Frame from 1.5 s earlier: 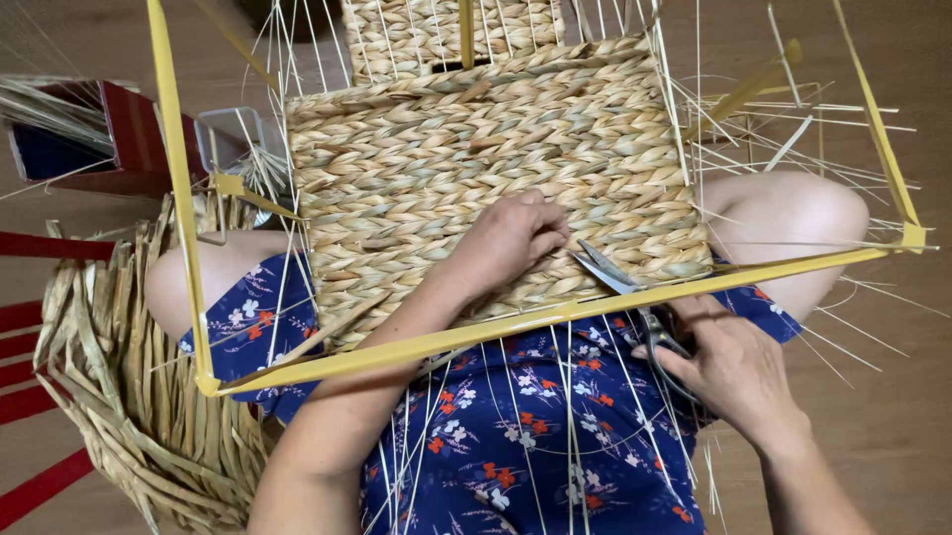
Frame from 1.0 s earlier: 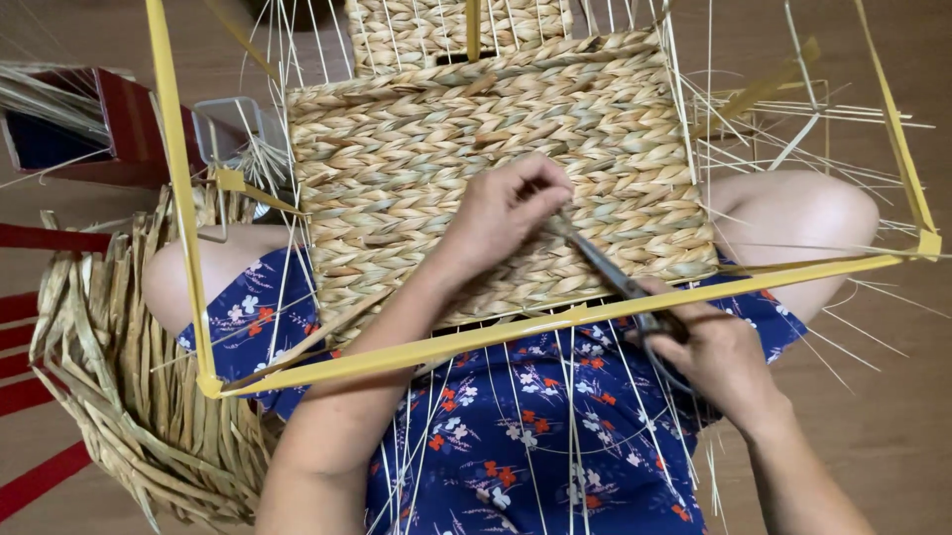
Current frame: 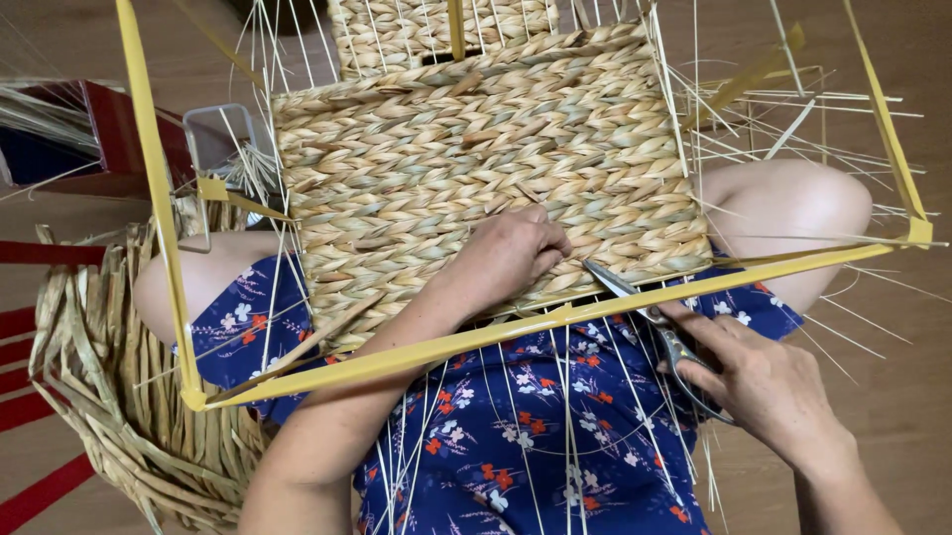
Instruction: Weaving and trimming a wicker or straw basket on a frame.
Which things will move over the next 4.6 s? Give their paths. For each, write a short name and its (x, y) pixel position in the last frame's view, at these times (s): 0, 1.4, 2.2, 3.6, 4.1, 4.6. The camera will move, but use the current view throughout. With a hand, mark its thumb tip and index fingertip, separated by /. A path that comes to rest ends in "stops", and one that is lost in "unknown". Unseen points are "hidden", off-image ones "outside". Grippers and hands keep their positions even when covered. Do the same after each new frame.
metal scissors with grey handles: (654, 318) (579, 280) (577, 257) (548, 282) (610, 323) (624, 365)
left hand: (559, 257)/(560, 251) (504, 209)/(495, 203) (516, 208)/(504, 203) (467, 265)/(459, 255) (396, 327)/(390, 322) (460, 326)/(455, 317)
right hand: (670, 373)/(668, 302) (601, 317)/(589, 264) (601, 301)/(588, 237) (581, 316)/(550, 261) (639, 366)/(627, 310) (650, 408)/(617, 341)

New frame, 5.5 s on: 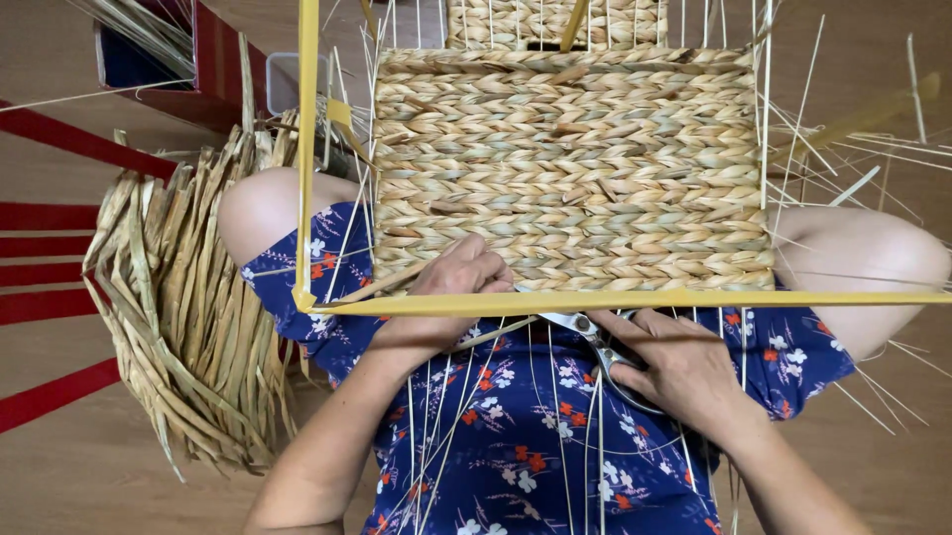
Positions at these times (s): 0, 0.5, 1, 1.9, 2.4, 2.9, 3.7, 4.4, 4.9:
metal scissors with grey handles: (586, 325) (579, 328) (578, 336) (560, 344) (690, 359) (672, 286) (551, 268) (695, 298) (669, 281)
woven straw basket on yellow frame: (570, 175) (570, 175) (570, 175) (576, 171) (576, 186) (573, 193) (574, 192) (571, 201) (571, 201)
left hand: (507, 286)/(496, 281) (497, 267)/(487, 264) (458, 272)/(458, 263) (469, 288)/(464, 284) (444, 252)/(436, 228) (459, 225)/(447, 221) (461, 199)/(454, 197) (622, 205)/(609, 202) (581, 221)/(580, 210)
right hand: (612, 372)/(596, 309) (604, 370)/(586, 307) (604, 376)/(585, 327) (578, 367)/(548, 319) (719, 399)/(708, 344) (692, 347)/(676, 273) (584, 307)/(566, 255) (683, 354)/(717, 290) (681, 338)/(688, 260)

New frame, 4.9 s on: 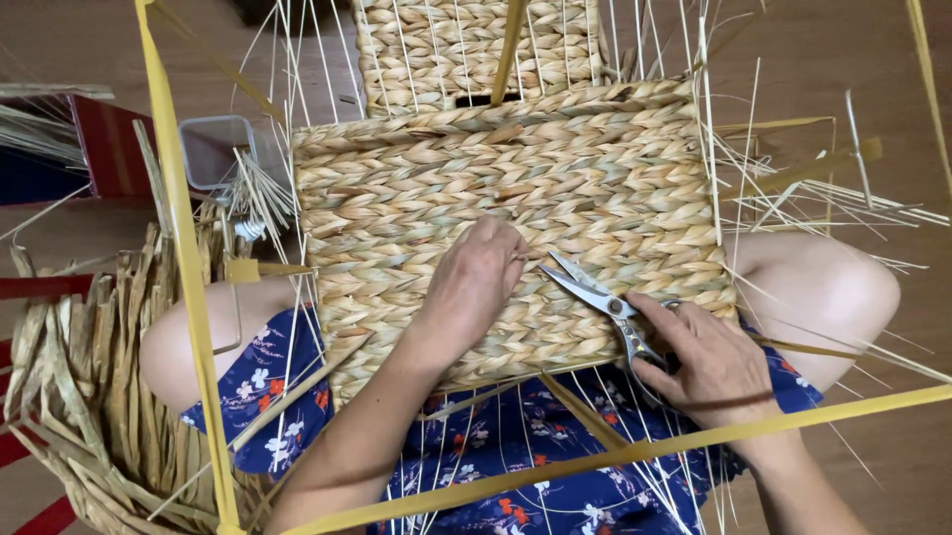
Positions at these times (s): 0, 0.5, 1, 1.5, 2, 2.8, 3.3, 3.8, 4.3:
metal scissors with grey handles: (617, 309) (601, 302) (697, 333) (684, 322) (666, 313) (704, 338) (695, 335) (705, 335) (686, 309)
left hand: (518, 263)/(515, 252) (536, 224)/(529, 226) (621, 247)/(613, 244) (619, 253)/(607, 250) (623, 263)/(616, 248) (686, 261)/(680, 256) (689, 257)/(681, 252) (580, 144)/(573, 143) (646, 236)/(641, 206)
right hand: (637, 367)/(633, 287) (623, 351)/(618, 291) (692, 399)/(722, 327) (693, 378)/(699, 318) (662, 368)/(682, 305) (699, 398)/(729, 328) (690, 390)/(718, 330) (695, 398)/(728, 325) (670, 371)/(710, 300)

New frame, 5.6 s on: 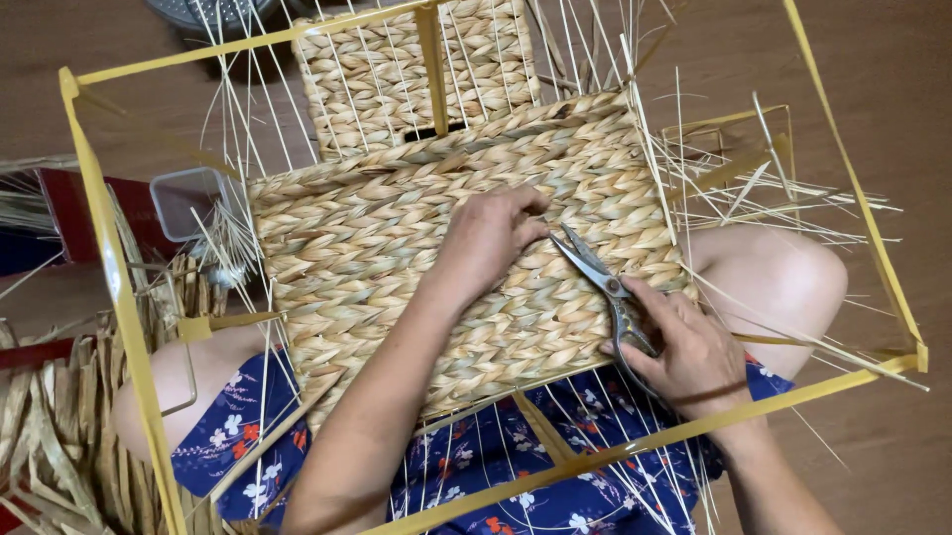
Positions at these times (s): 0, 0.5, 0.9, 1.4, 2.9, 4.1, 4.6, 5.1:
metal scissors with grey handles: (613, 288) (584, 275) (603, 272) (593, 264) (547, 262) (542, 241) (559, 216) (560, 219)
bunch of short straw offcuts: hidden hidden hidden hidden hidden (448, 196) (272, 185) (254, 202)
left hand: (547, 227)/(542, 207) (538, 226)/(532, 218) (502, 180)/(497, 185) (499, 196)/(493, 199) (480, 223)/(467, 223) (451, 188)/(448, 188) (275, 186)/(274, 186) (239, 201)/(246, 205)
right hand: (611, 348)/(632, 277) (598, 328)/(598, 266) (615, 321)/(621, 262) (608, 318)/(609, 255) (570, 313)/(555, 248) (564, 287)/(551, 227) (566, 259)/(569, 198) (569, 259)/(569, 200)

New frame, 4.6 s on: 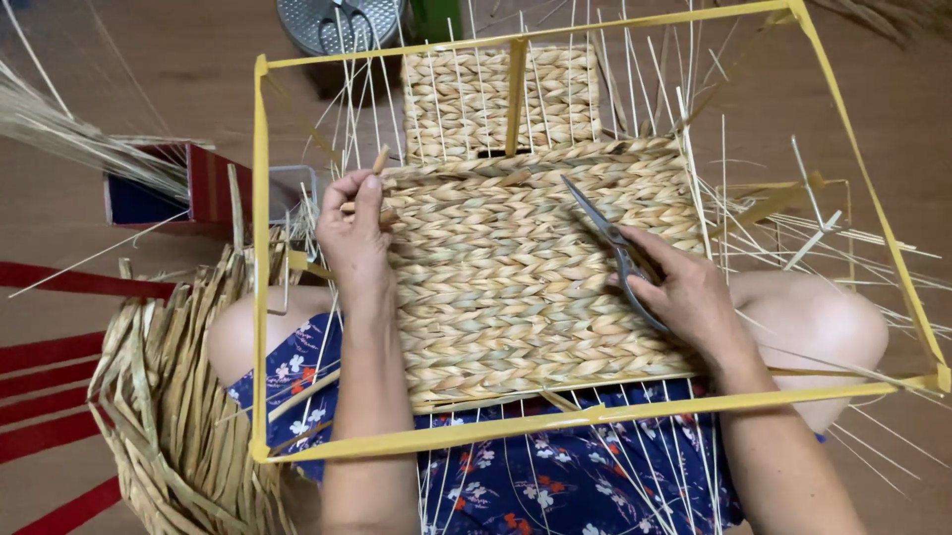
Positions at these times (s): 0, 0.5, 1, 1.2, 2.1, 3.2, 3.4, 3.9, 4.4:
metal scissors with grey handles: (616, 241) (616, 243) (617, 238) (625, 234) (649, 244) (629, 234) (656, 237) (694, 264) (695, 264)
bunch of short straw offcuts: (369, 178) (351, 190) (374, 463) (275, 489) hidden hidden hidden hidden hidden
left hand: (372, 179)/(370, 180) (340, 188)/(344, 192) (367, 444)/(374, 429) (267, 486)/(273, 477) (542, 208)/(554, 198) (599, 154)/(592, 158) (588, 135)/(591, 133) (674, 191)/(675, 180) (683, 193)/(681, 181)
right hand: (617, 281)/(627, 225) (620, 282)/(627, 227) (624, 273)/(628, 219) (627, 272)/(635, 218) (644, 294)/(674, 241) (631, 276)/(645, 227) (647, 290)/(677, 230) (670, 317)/(716, 269) (672, 311)/(713, 271)

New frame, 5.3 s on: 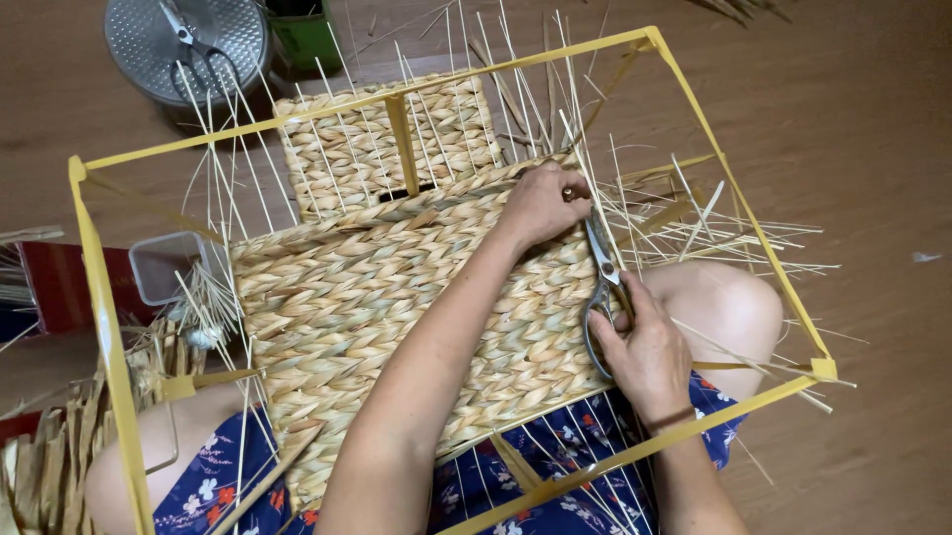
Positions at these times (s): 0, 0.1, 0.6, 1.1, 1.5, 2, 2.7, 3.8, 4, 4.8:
metal scissors with grey handles: (607, 270) (608, 271) (607, 263) (605, 264) (602, 259) (569, 232) (562, 229) (555, 233) (554, 234) (482, 258)
left hand: (583, 207)/(584, 198) (587, 210)/(584, 200) (586, 192)/(578, 191) (581, 192)/(575, 196) (570, 172)/(572, 172) (484, 156)/(493, 150) (510, 180)/(504, 177) (515, 175)/(501, 167) (505, 180)/(495, 171) (409, 212)/(391, 191)
right hand: (592, 317)/(627, 272) (593, 317)/(628, 272) (589, 307)/(627, 263) (591, 310)/(623, 265) (597, 300)/(618, 261) (568, 274)/(585, 227) (565, 270)/(570, 225) (555, 270)/(569, 226) (556, 271)/(569, 227) (501, 304)/(501, 243)

